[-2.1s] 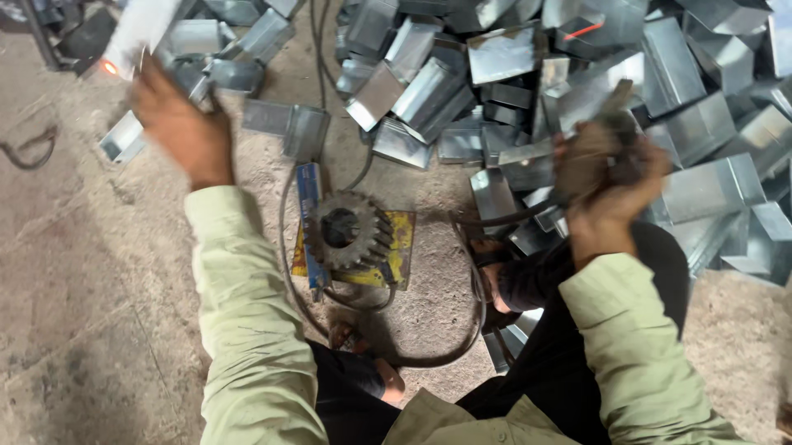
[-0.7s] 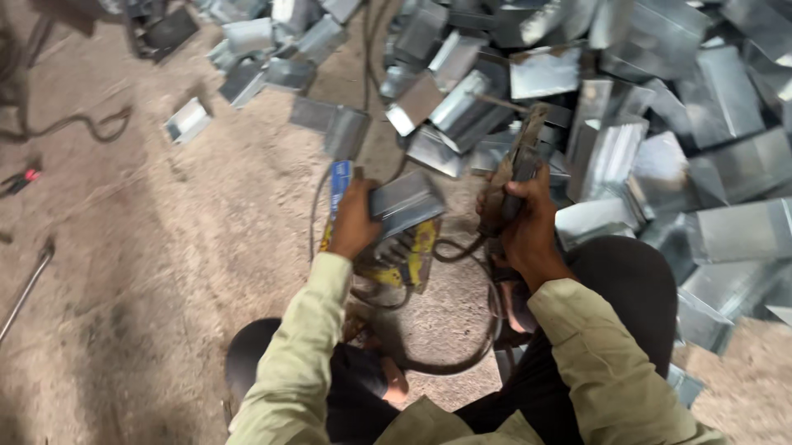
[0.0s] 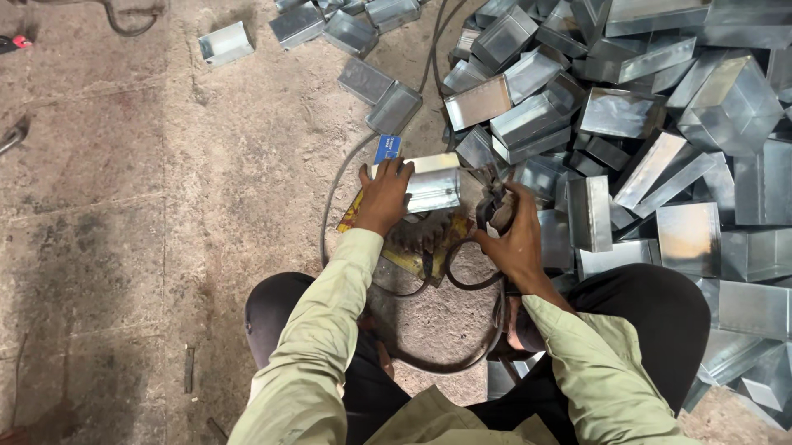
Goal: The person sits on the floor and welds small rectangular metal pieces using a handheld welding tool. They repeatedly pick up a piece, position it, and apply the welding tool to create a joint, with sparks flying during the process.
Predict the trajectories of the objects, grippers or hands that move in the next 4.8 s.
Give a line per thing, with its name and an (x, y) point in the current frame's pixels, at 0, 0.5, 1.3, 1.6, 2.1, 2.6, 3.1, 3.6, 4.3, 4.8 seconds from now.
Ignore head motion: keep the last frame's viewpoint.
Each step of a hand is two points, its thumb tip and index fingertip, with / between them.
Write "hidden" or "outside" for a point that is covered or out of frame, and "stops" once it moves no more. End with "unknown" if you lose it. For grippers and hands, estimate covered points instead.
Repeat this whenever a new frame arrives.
welding electrode holder: (494, 200) (521, 186) (762, 225) (770, 242) (722, 199) (704, 191) (678, 205) (574, 197) (476, 187) (470, 186)
small rectangular sheet-metal box: (424, 183) (427, 145) (439, 129) (442, 132) (500, 202) stops
small rectangular sheet-metal box: (527, 121) (527, 121) (527, 121) (527, 121) (527, 121) (528, 111) (495, 176) (429, 179) (410, 177) (398, 172)
left hand: (407, 198)/(411, 165) (429, 213)/(428, 191) (475, 134)/(447, 120) (471, 140)/(451, 144) (523, 213)/(519, 215) (531, 147)/(527, 126) (505, 194)/(496, 189) (422, 203)/(408, 158) (397, 196)/(394, 156) (381, 148)/(371, 129)
right hand: (474, 231)/(508, 183) (491, 211)/(536, 168) (768, 226)/(762, 217) (774, 246)/(754, 231) (732, 197)/(741, 183) (714, 198)/(722, 179) (684, 213)/(704, 187) (569, 190)/(598, 167) (451, 210)/(488, 167) (451, 207)/(474, 168)

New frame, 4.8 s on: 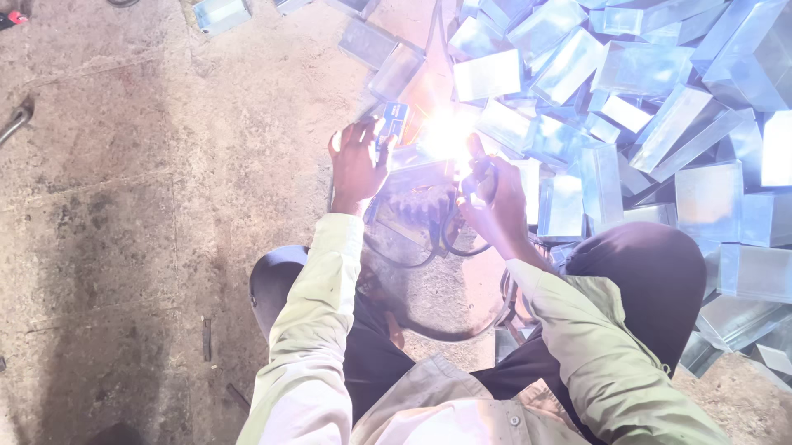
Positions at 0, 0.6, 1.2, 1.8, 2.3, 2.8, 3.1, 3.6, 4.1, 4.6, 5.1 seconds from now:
welding electrode holder: (480, 176) (477, 174) (478, 172) (407, 182) (394, 184) (394, 182) (391, 181) (394, 179) (389, 192) (520, 145) (566, 154)
left hand: (390, 139)/(378, 119) (346, 117)/(339, 104) (338, 118)/(332, 106) (244, 125)/(246, 115) (236, 127)/(239, 114) (236, 126)/(239, 112) (235, 124)/(239, 109) (239, 121)/(241, 108) (246, 119)/(249, 108) (422, 172)/(411, 133) (418, 181)/(419, 147)
right hand: (461, 197)/(484, 158) (462, 193)/(487, 159) (460, 194)/(489, 155) (398, 214)/(419, 167) (391, 218)/(405, 169) (388, 217)/(401, 169) (387, 214)/(399, 167) (391, 213)/(403, 167) (379, 220)/(394, 174) (500, 153)/(536, 130) (547, 161)/(587, 138)

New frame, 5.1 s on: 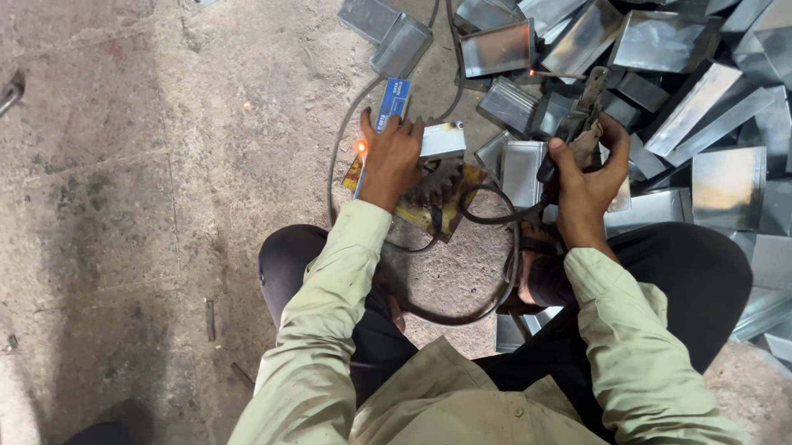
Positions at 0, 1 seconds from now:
welding electrode holder: (574, 133) (553, 164)
left hand: (416, 163)/(418, 126) (397, 139)/(403, 133)
right hand: (554, 142)/(597, 116) (562, 145)/(558, 144)

